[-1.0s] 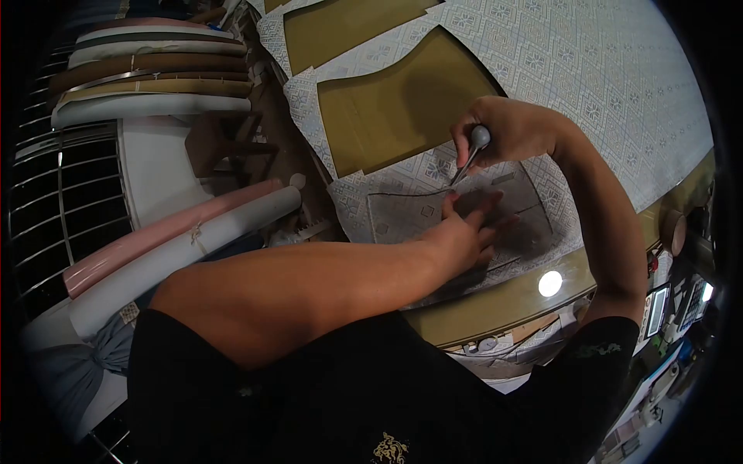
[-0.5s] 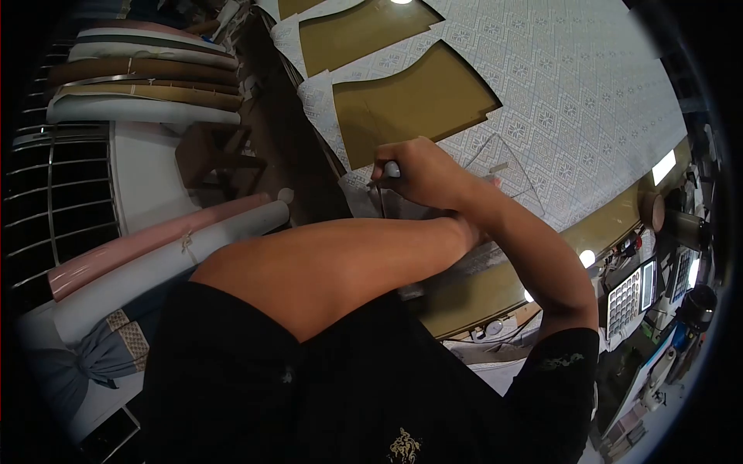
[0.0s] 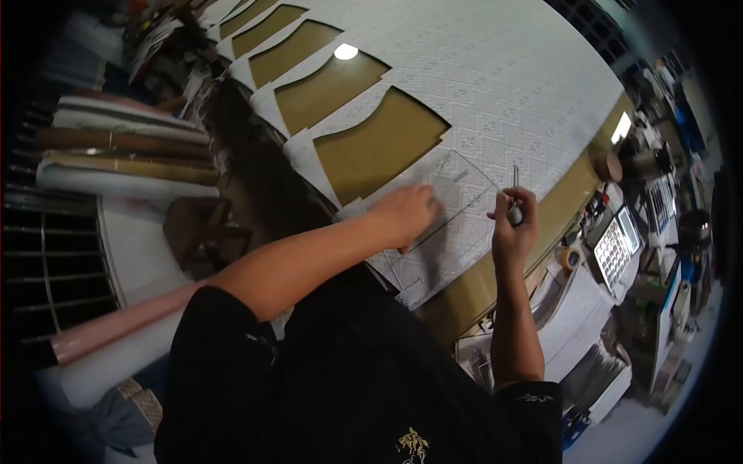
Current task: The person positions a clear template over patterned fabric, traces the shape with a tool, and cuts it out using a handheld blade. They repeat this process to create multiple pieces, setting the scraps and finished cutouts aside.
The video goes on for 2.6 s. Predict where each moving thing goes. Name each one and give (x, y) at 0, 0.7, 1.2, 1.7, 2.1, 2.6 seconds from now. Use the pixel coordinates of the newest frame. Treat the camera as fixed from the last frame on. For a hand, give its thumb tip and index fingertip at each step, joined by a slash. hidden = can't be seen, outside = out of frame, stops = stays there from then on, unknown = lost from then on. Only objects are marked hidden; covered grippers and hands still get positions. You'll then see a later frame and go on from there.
clear plastic template: (439, 220) (465, 190) (432, 59) (416, 27) stops
handheld cutting blade with gray handle: (515, 200) (475, 227) (456, 85) (511, 185) (513, 213) (331, 190)
white patterned fabric cutout: (439, 225) (439, 225) (439, 225) (434, 217) (366, 202) (289, 188)
left hand: (410, 243)/(435, 207) (402, 243)/(407, 214) (401, 245)/(407, 220) (427, 224)/(414, 205) (350, 206)/(344, 197) (239, 193)/(240, 167)
right hand: (499, 195)/(503, 193) (443, 245)/(458, 230) (434, 105)/(442, 89) (488, 189)/(497, 179) (493, 211)/(504, 204) (315, 195)/(326, 187)

